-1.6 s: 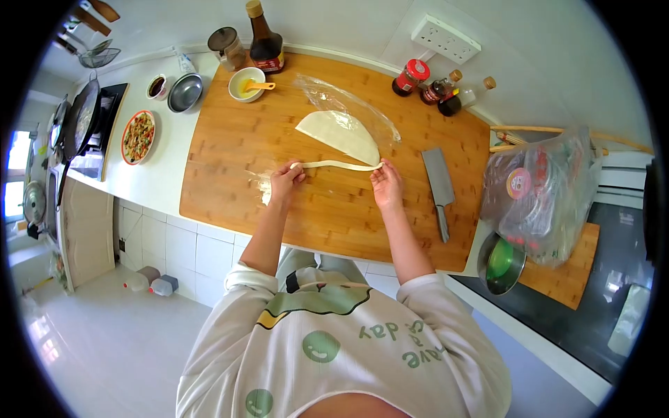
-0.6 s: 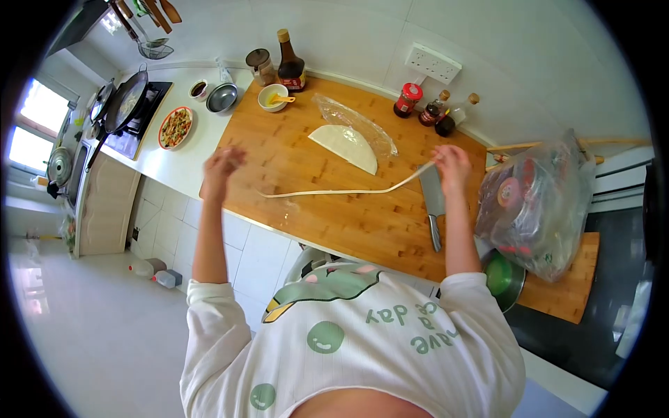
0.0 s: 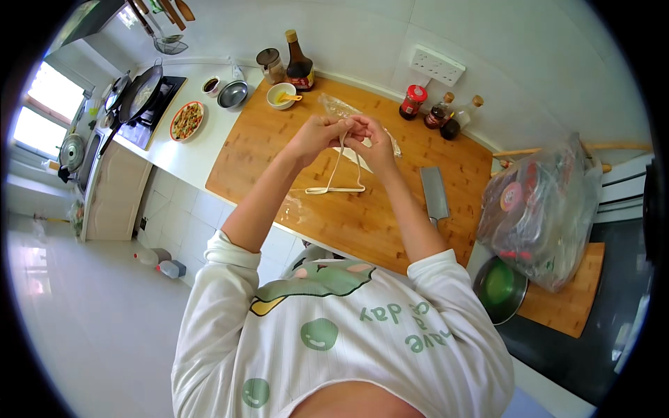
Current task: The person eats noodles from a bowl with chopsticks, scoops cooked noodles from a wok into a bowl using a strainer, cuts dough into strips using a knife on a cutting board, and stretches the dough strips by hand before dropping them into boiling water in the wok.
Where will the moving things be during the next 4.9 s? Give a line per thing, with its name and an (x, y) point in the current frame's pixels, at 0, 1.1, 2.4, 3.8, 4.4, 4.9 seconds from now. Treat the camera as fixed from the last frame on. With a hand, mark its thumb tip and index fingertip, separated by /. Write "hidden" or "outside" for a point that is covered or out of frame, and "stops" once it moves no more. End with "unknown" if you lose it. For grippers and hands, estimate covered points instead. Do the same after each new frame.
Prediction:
strip of dough: (337, 189) (110, 167) hidden (102, 67) (111, 92) hidden
left hand: (351, 120)/(359, 127) (33, 160)/(38, 149) unknown
right hand: (346, 138)/(351, 119) (264, 105)/(260, 98) unknown

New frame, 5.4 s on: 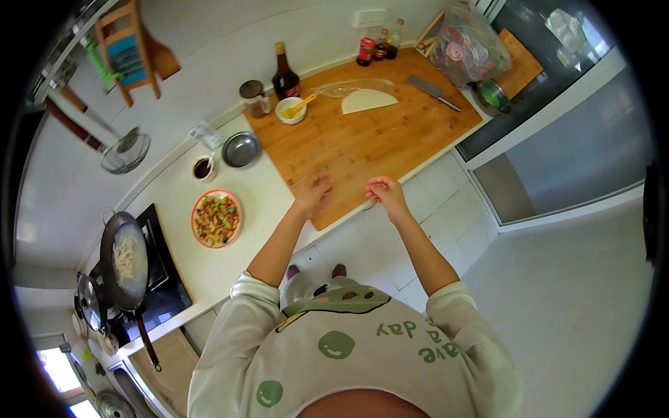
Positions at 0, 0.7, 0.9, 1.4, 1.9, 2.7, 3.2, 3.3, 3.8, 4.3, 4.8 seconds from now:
steel cleaver: (432, 92) (432, 92) (429, 90) (430, 87) (365, 103) (364, 105) (363, 109) (372, 109) (384, 101) (386, 101) (418, 84)
clear plastic wrap: (353, 87) (372, 65) (366, 70) (368, 62) (364, 69) stops
left hand: (328, 182)/(327, 176) (368, 88)/(367, 84) (362, 89)/(362, 88) (364, 81)/(361, 78) (381, 104)/(375, 98) (380, 105)/(374, 99) (381, 105)/(375, 100) (385, 108)/(379, 102) (396, 103)/(389, 95) (396, 103)/(390, 95) (372, 116)/(366, 111)
right hand: (370, 184)/(368, 183) (445, 105)/(444, 99) (447, 100)/(443, 87) (437, 86)/(435, 82) (387, 88)/(389, 88) (384, 91)/(386, 91) (382, 96)/(384, 94) (387, 95)/(388, 93) (402, 88)/(403, 87) (403, 89)/(405, 88) (426, 85)/(426, 83)

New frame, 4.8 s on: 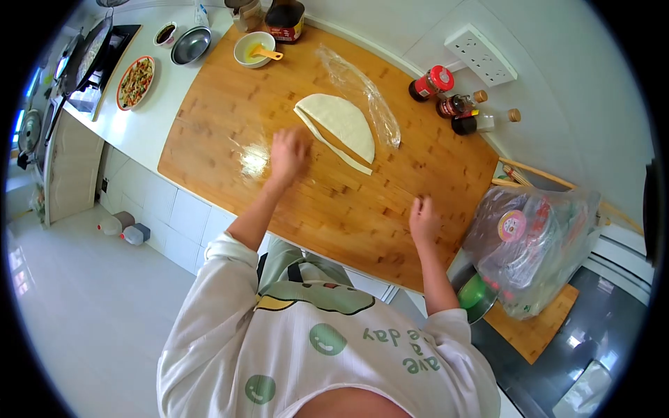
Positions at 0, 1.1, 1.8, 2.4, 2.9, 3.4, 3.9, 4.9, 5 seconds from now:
steel cleaver: (422, 186) (436, 210) stops
strip of dough: (326, 143) (325, 141) (307, 179) (260, 230) (208, 246) hidden hidden hidden hidden
left hand: (301, 145)/(304, 132) (289, 114)/(292, 114) (142, 147)/(146, 142) (213, 158)/(233, 146) (146, 161)/(171, 154) unknown
right hand: (413, 201)/(419, 198) (357, 166)/(361, 166) (486, 211)/(483, 207) (337, 152)/(349, 119) (240, 132)/(249, 108) unknown

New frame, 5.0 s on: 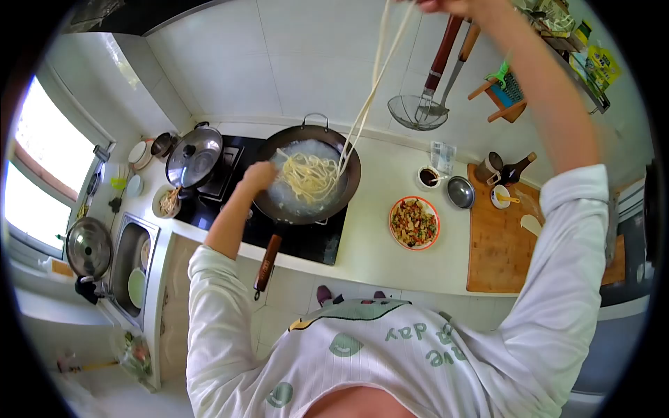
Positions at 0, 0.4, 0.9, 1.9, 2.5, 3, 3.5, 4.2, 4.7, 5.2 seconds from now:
steel cleaver: (562, 247) (562, 247) (562, 247) (562, 247) (562, 247) (563, 245) (548, 227) (538, 226) stops
strip of dough: (361, 117) (303, 124) (311, 127) hidden hidden hidden hidden hidden hidden hidden
left hand: (271, 170)/(269, 171) (305, 96)/(306, 79) (304, 162)/(305, 156) (518, 296)/(516, 297) (520, 236)/(519, 234) (520, 223)/(517, 220) (545, 237)/(546, 232) stops
right hand: outside (319, 65)/(299, 61) (323, 77)/(315, 73) (530, 315)/(529, 312) (562, 273)/(563, 270) (566, 259)/(569, 250) (561, 234)/(561, 235) (549, 230)/(549, 230) stops

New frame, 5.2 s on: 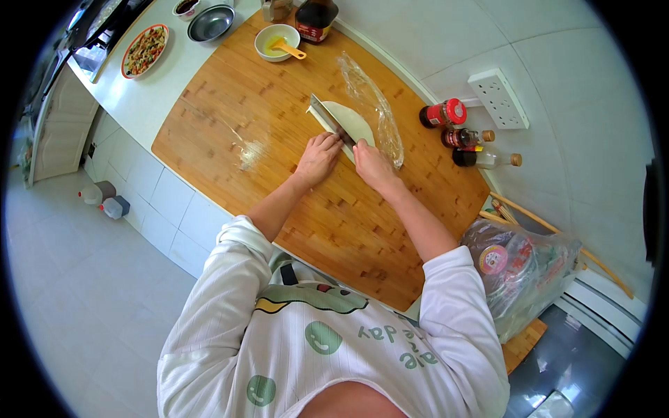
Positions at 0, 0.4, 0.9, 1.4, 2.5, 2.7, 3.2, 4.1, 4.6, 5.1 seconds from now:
steel cleaver: (339, 130) (332, 143) (352, 152) (368, 163) (377, 191) (423, 222) (425, 238) stops
strip of dough: hidden (325, 140) (344, 161) (344, 163) (346, 166) (346, 165) (349, 169) (345, 180) (343, 263) (310, 267)
left hand: (335, 155)/(342, 142) (331, 165)/(335, 154) (338, 165)/(336, 157) (314, 160)/(314, 155) (303, 163)/(300, 160) (296, 165)/(296, 161) (297, 159)/(297, 152) (141, 100)/(152, 97) (174, 161)/(187, 149) (341, 220)/(341, 214)
right hand: (355, 148)/(362, 152) (352, 159)/(360, 159) (372, 177)/(380, 178) (389, 186)/(395, 187) (393, 216)/(399, 213) (414, 239)/(424, 236) (395, 224)/(406, 220) (499, 242)/(501, 236) (480, 226)/(481, 218) (328, 223)/(338, 208)

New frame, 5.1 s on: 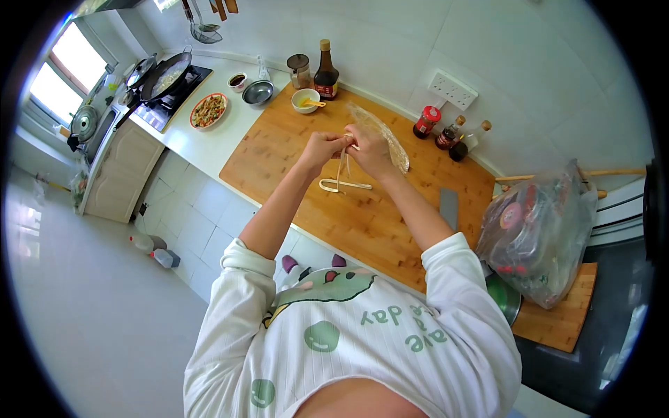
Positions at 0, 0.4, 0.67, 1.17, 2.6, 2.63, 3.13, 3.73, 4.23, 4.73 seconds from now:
strip of dough: (341, 183) (324, 163) (313, 91) hidden (121, 48) (121, 48) (128, 45) (138, 45) (146, 61) hidden
left hand: (351, 138)/(353, 144) (332, 86)/(335, 91) outside unknown
right hand: (346, 145)/(348, 132) (335, 143)/(340, 130) (326, 145)/(337, 138) unknown

